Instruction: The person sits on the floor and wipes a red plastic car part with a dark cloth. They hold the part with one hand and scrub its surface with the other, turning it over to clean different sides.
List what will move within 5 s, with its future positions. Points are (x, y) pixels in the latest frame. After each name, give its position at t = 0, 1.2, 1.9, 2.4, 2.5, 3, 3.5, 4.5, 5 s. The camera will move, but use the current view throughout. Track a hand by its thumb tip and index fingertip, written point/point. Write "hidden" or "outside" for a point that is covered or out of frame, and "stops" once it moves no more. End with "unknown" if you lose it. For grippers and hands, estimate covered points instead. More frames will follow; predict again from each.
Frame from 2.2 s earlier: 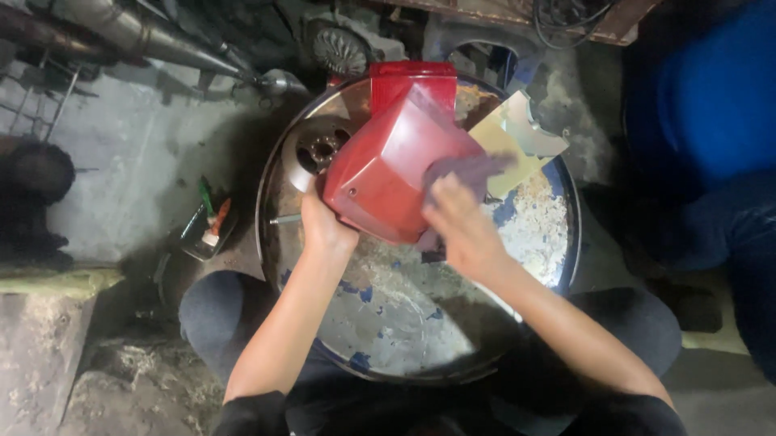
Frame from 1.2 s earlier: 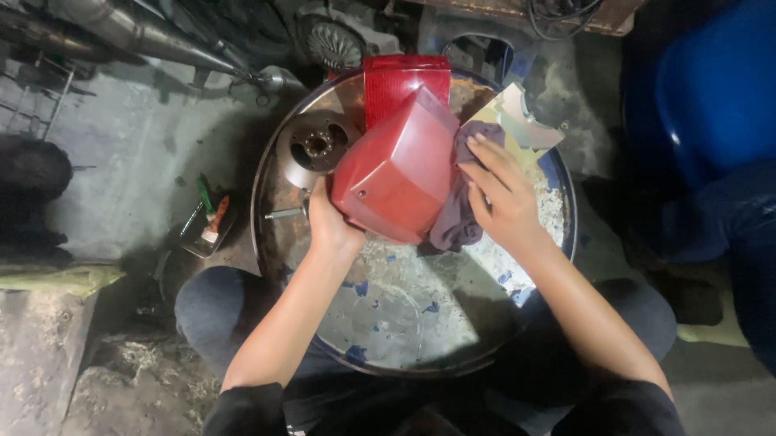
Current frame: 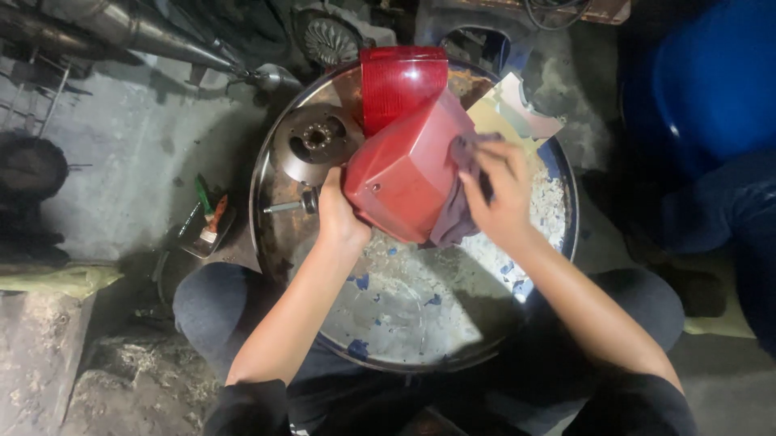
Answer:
angular red plastic cover: (406, 170) (388, 168) (413, 170) (421, 168) (420, 169) (413, 170) (414, 169) (405, 170) (412, 170)
dark purple cloth: (463, 190) (457, 197) (452, 204) (448, 210) (454, 210) (453, 205) (432, 218) (448, 207) (440, 209)
left hand: (348, 165)/(356, 170) (329, 161)/(336, 165) (355, 155)/(368, 172) (365, 171)/(373, 200) (374, 177)/(381, 204) (387, 192)/(375, 228) (394, 197)/(387, 230) (377, 197)/(387, 226) (372, 197)/(383, 226)
right hand: (461, 169)/(471, 149) (457, 201)/(455, 186) (463, 172)/(468, 165) (460, 191)/(464, 184) (473, 169)/(474, 161) (466, 182)/(454, 169) (420, 246)/(409, 232) (458, 181)/(446, 169) (444, 204)/(434, 194)

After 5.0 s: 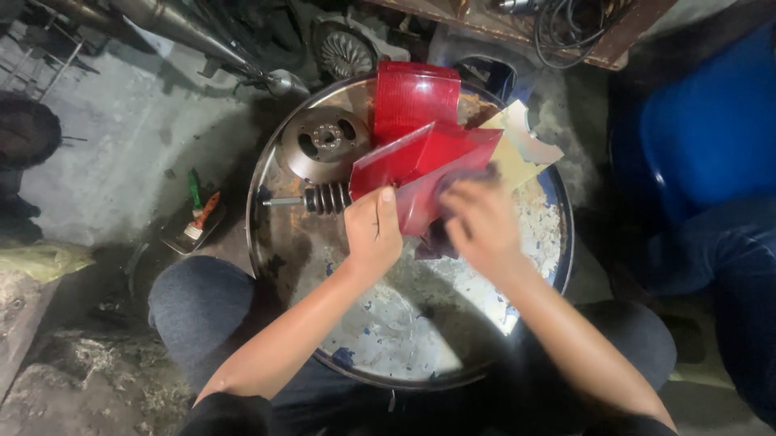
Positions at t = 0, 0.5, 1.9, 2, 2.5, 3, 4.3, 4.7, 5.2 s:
angular red plastic cover: (424, 168) (428, 167) (428, 186) (431, 188) (419, 210) (418, 185) (423, 168) (433, 190) (439, 183)
dark purple cloth: (447, 212) (438, 216) (467, 209) (458, 214) (458, 219) (470, 219) (471, 207) (481, 211) (478, 216)
left hand: (382, 190)/(388, 224) (379, 192)/(387, 226) (365, 184)/(373, 223) (365, 180)/(372, 221) (367, 162)/(371, 185) (357, 162)/(366, 167) (349, 124)/(364, 151) (372, 168)/(365, 202) (380, 175)/(367, 210)
right hand: (451, 208)/(443, 195) (440, 236)/(430, 222) (497, 171)/(488, 163) (469, 204)/(461, 195) (453, 241)/(442, 225) (472, 197)/(462, 186) (508, 168)/(509, 162) (511, 171)/(516, 167) (507, 176)/(514, 172)

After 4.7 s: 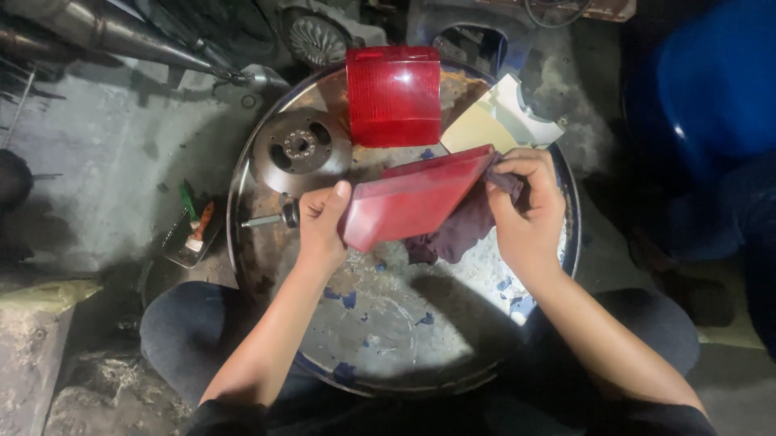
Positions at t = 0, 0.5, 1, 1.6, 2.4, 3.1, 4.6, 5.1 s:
angular red plastic cover: (415, 197) (418, 193) (408, 179) (399, 179) (395, 186) (397, 188) (389, 187) (384, 187)
dark purple cloth: (464, 226) (461, 232) (458, 226) (447, 232) (450, 228) (447, 230) (425, 238) (425, 236)
left hand: (345, 182)/(343, 220) (351, 193)/(343, 231) (368, 201)/(348, 242) (376, 215)/(359, 252) (373, 216)/(357, 255) (362, 207)/(352, 246) (344, 202)/(345, 244) (357, 198)/(346, 243)
right hand: (494, 177)/(499, 174) (490, 184)/(497, 180) (489, 184)/(487, 180) (470, 198)/(455, 189) (484, 184)/(469, 170) (485, 184)/(466, 170) (434, 234)/(419, 214) (441, 222)/(422, 203)

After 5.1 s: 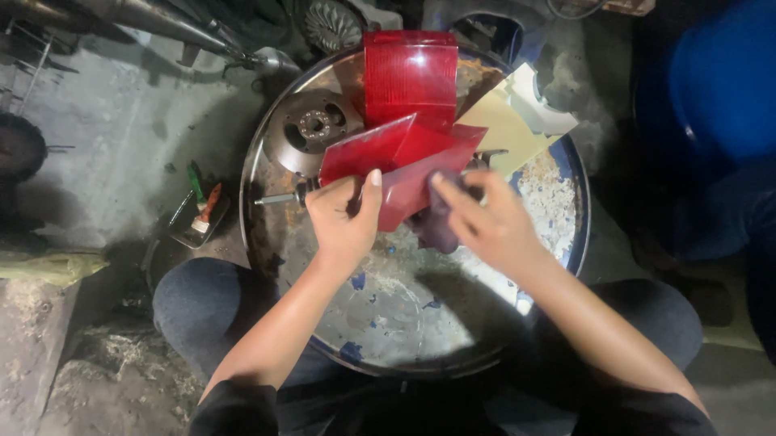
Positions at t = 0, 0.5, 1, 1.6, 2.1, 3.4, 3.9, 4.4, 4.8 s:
angular red plastic cover: (404, 163) (403, 165) (399, 166) (402, 173) (402, 179) (398, 178) (394, 175) (398, 177) (409, 176)
dark purple cloth: (440, 216) (440, 213) (421, 229) (435, 220) (430, 226) (448, 218) (448, 215) (441, 218) (441, 219)
left hand: (377, 173)/(363, 218) (372, 172)/(367, 220) (376, 172)/(366, 219) (353, 169)/(353, 221) (343, 168)/(345, 222) (330, 171)/(337, 223) (324, 169)/(331, 222) (324, 166)/(331, 215) (324, 158)/(331, 208)
right hand: (456, 203)/(439, 182) (456, 201)/(444, 175) (432, 230)/(414, 210) (452, 203)/(439, 180) (447, 222)/(428, 202) (474, 197)/(462, 175) (474, 192)/(461, 169) (470, 191)/(461, 165) (476, 196)/(470, 170)

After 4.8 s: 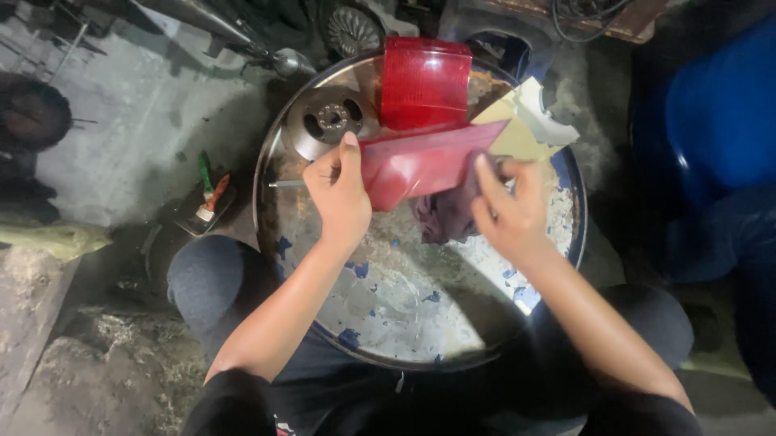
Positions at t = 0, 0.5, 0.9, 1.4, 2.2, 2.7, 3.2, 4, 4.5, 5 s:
angular red plastic cover: (424, 161) (440, 148) (433, 137) (433, 144) (428, 151) (432, 151) (441, 162) (441, 157) stops
dark purple cloth: (450, 207) (437, 210) (446, 207) (430, 211) (446, 206) (467, 204) (458, 214) (465, 204) (464, 198) (458, 206)
left hand: (347, 138)/(350, 185) (372, 144)/(383, 184) (421, 163)/(394, 198) (412, 159)/(392, 196) (403, 151)/(390, 190) (398, 147)/(386, 186) (420, 160)/(402, 198) (415, 150)/(396, 193) (399, 140)/(385, 182) (409, 147)/(393, 189)
right hand: (484, 188)/(480, 162) (450, 207)/(445, 178) (460, 199)/(456, 163) (439, 223)/(429, 193) (471, 186)/(456, 157) (508, 178)/(501, 162) (462, 178)/(465, 165) (486, 161)/(491, 145) (495, 150)/(498, 140) (479, 164)/(486, 154)

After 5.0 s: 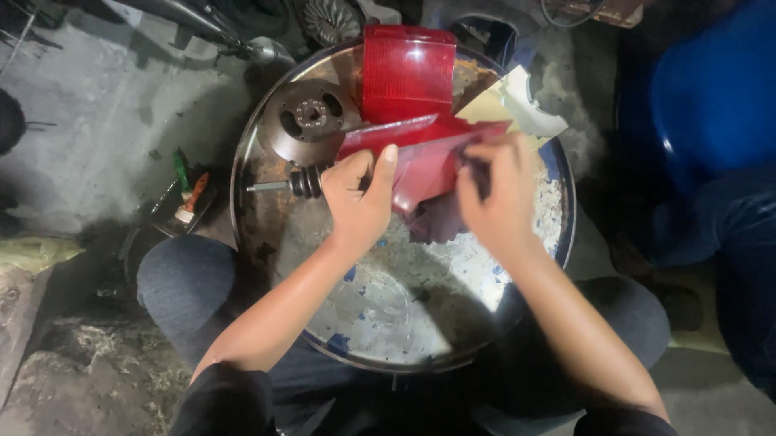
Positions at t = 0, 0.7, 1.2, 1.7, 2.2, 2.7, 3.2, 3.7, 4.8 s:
angular red plastic cover: (424, 157) (413, 142) (416, 146) (415, 146) (412, 145) (414, 148) (409, 155) stops
left hand: (391, 150)/(376, 195) (385, 148)/(365, 194) (387, 148)/(369, 191) (392, 153)/(371, 195) (386, 149)/(371, 194) (384, 153)/(369, 198) (363, 141)/(355, 186) (352, 137)/(347, 186) (347, 137)/(348, 188)
right hand: (466, 164)/(473, 154) (476, 153)/(483, 143) (478, 154)/(485, 147) (473, 161)/(483, 157) (472, 151)/(482, 146) (459, 164)/(456, 157) (442, 189)/(443, 175) (468, 166)/(466, 157) (477, 161)/(472, 153)

